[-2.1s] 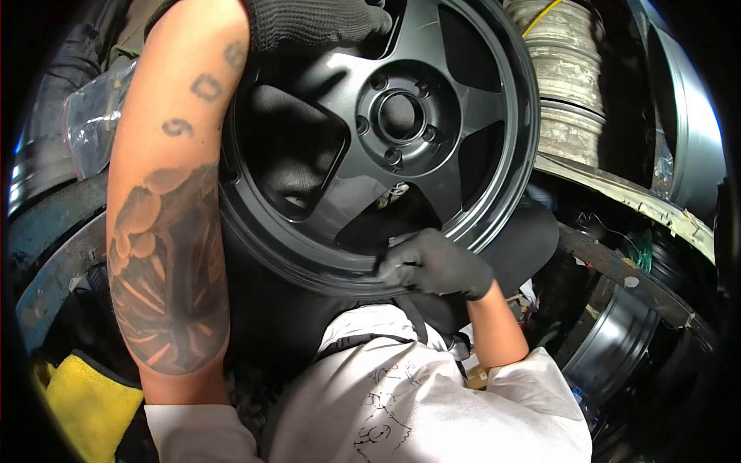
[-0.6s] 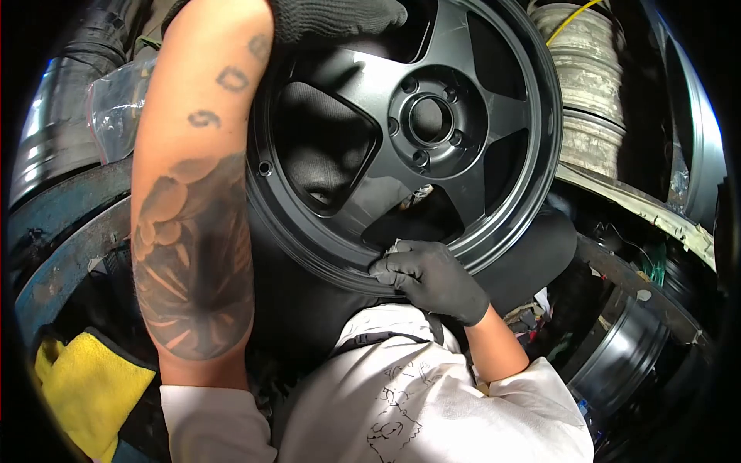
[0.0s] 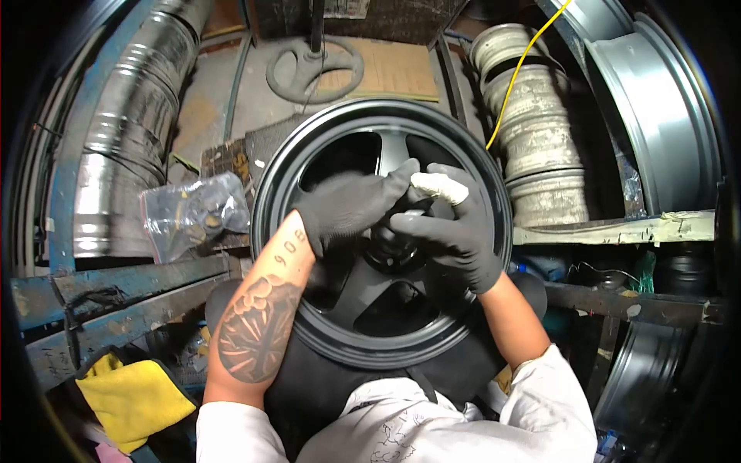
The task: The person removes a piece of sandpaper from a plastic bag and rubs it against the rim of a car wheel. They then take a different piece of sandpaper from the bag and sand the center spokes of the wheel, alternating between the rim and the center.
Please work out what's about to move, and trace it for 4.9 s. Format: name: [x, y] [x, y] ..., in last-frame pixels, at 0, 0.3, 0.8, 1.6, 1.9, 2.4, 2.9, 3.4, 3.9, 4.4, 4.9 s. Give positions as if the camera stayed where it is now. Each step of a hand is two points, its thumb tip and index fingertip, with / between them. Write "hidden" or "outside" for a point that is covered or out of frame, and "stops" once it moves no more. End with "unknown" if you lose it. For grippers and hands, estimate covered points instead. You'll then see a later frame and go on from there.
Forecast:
small gray and yellow sandpaper piece: [411, 207] [426, 192] [433, 200] [419, 212] [414, 217] [410, 219] [413, 222] [400, 222] [411, 220] [436, 219] [428, 198]
left hand: [407, 165]/[406, 201] [414, 173]/[418, 185] [421, 204]/[412, 192] [416, 187]/[410, 193] [410, 189]/[402, 195] [402, 216]/[398, 212] [395, 204]/[395, 199] [399, 198]/[394, 203] [413, 221]/[417, 220] [433, 214]/[428, 207] [426, 190]/[421, 186]
right hand: [408, 236]/[398, 224] [422, 227]/[418, 211] [447, 204]/[441, 170] [419, 215]/[409, 204] [415, 216]/[403, 207] [410, 223]/[400, 214] [408, 222]/[395, 216] [413, 242]/[409, 207] [422, 216]/[430, 196] [443, 182]/[442, 210] [438, 193]/[434, 182]

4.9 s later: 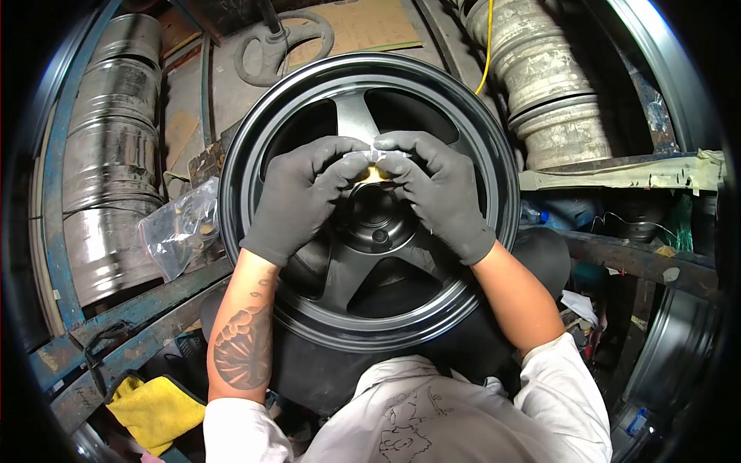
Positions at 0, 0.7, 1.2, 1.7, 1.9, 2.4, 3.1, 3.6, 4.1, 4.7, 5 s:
small gray and yellow sandpaper piece: [373, 167] [375, 182] [376, 193] [383, 183] [383, 185] [378, 170] [364, 172] [372, 172] [367, 204] hidden hidden
left hand: [363, 158]/[364, 153] [371, 162]/[364, 153] [362, 176]/[357, 159] [366, 181]/[365, 165] [367, 180]/[362, 165] [366, 165]/[357, 148] [366, 164]/[349, 119] [364, 166]/[349, 116] [350, 185]/[356, 114] [283, 112]/[301, 101] [282, 119]/[290, 106]
right hand: [380, 158]/[379, 145] [388, 160]/[374, 154] [386, 169]/[370, 163] [384, 161]/[375, 159] [385, 166]/[378, 164] [391, 152]/[382, 162] [373, 187]/[376, 171] [377, 185]/[378, 180] [374, 219]/[360, 199] [369, 342]/[350, 330] [361, 344]/[350, 331]

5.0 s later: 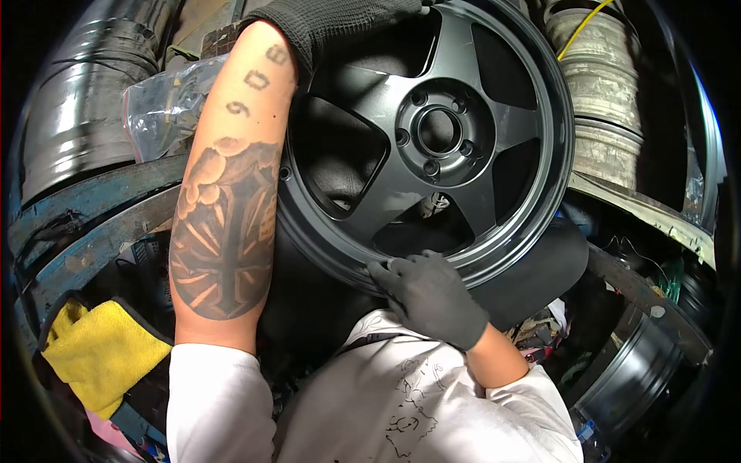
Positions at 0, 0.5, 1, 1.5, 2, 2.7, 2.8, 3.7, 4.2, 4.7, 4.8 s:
dark gray five-spoke car wheel: [438, 131] [436, 130] [435, 129] [444, 132] [438, 132] [449, 133] stops
small gray and yellow sandpaper piece: hidden hidden hidden [377, 270] [372, 265] [386, 272] [394, 275] [387, 273] [479, 174] [531, 167] [523, 176]

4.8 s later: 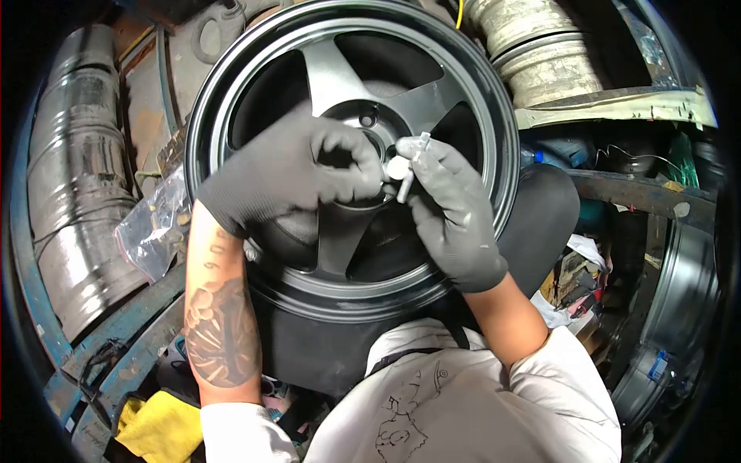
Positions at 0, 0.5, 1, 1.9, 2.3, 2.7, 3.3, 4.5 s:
small gray and yellow sandpaper piece: [413, 168] [363, 303] [352, 302] [343, 302] [368, 303] [359, 302] stops
left hand: [369, 181]/[370, 174] [304, 118]/[307, 105] [303, 121]/[304, 101] [295, 121]/[294, 96] [292, 126]/[289, 104] [297, 130]/[291, 108] [290, 130]/[286, 107] [288, 128]/[284, 105]
right hand: [416, 161]/[396, 154] [380, 306]/[382, 305] [370, 309]/[366, 306] [359, 308]/[364, 303] [381, 306]/[384, 305] [377, 307]/[378, 306] [375, 295]/[369, 289] [368, 299]/[371, 296]

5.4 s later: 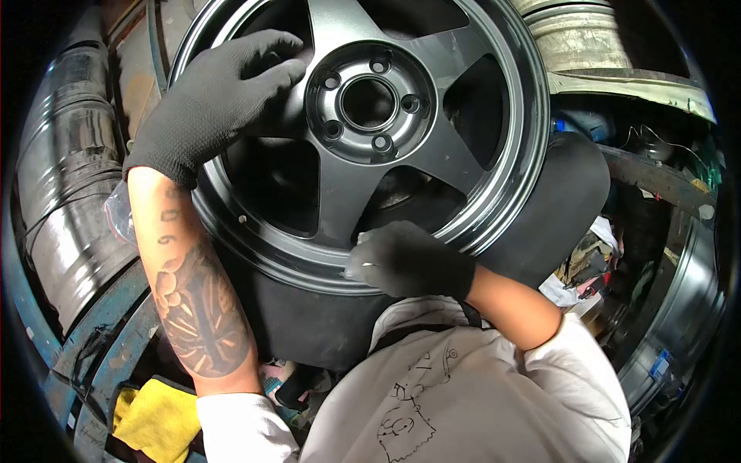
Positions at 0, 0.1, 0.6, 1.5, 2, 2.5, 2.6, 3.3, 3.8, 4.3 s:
dark gray five-spoke car wheel: [368, 103] [368, 103] [372, 103] [379, 102] [375, 103] [372, 102] [371, 102] [377, 104] [378, 104] [343, 104]
small gray and yellow sandpaper piece: [351, 270] [379, 269] [352, 270] [412, 253] [398, 266] [403, 266] [406, 266] [415, 261] [417, 261] [414, 203]
left hand: [289, 70]/[287, 44] [283, 75]/[282, 52] [298, 70]/[296, 43] [288, 51]/[290, 32] [291, 57]/[288, 37] [288, 60]/[288, 38] [290, 59]/[289, 37] [287, 59]/[288, 42] [284, 55]/[283, 36] [289, 48]/[284, 35]
right hand: [370, 275]/[375, 271] [389, 274]/[396, 269] [373, 273]/[380, 269] [422, 259]/[413, 256] [413, 264]/[418, 264] [417, 269]/[420, 267] [415, 268]/[418, 266] [427, 264]/[434, 263] [434, 265]/[438, 265] [432, 209]/[415, 200]

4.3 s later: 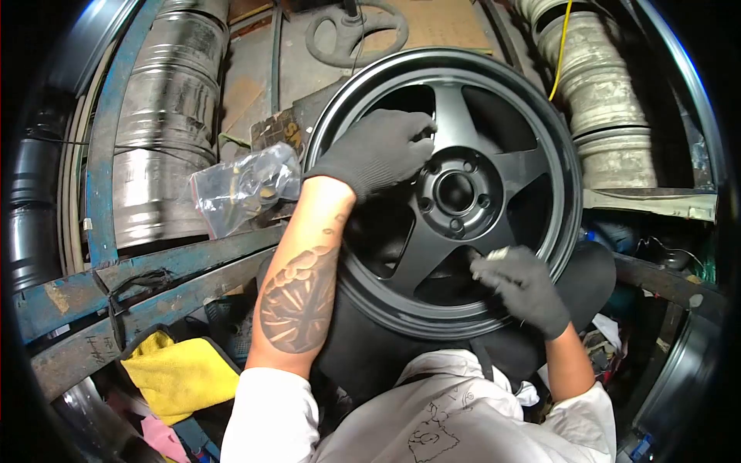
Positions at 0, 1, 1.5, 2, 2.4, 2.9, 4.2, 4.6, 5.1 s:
clear zip bag of sandpaper scraps: [247, 189] [247, 189] [255, 178] [263, 114] hidden [486, 181] [438, 161] [448, 163] [445, 159]
left hand: [433, 144]/[426, 129] [209, 159]/[188, 173] [215, 176]/[187, 191] [218, 108]/[203, 116] [137, 98]/[138, 72] [276, 90]/[334, 63] [369, 163]/[360, 119] [434, 190]/[437, 148] [375, 157]/[379, 133]
right hand: [487, 276]/[478, 268] [508, 163]/[502, 132] [504, 163]/[501, 139] [498, 161]/[494, 142] [500, 165]/[495, 110] [516, 146]/[490, 128] [498, 218]/[502, 127] [479, 209]/[492, 118] [507, 185]/[508, 117]

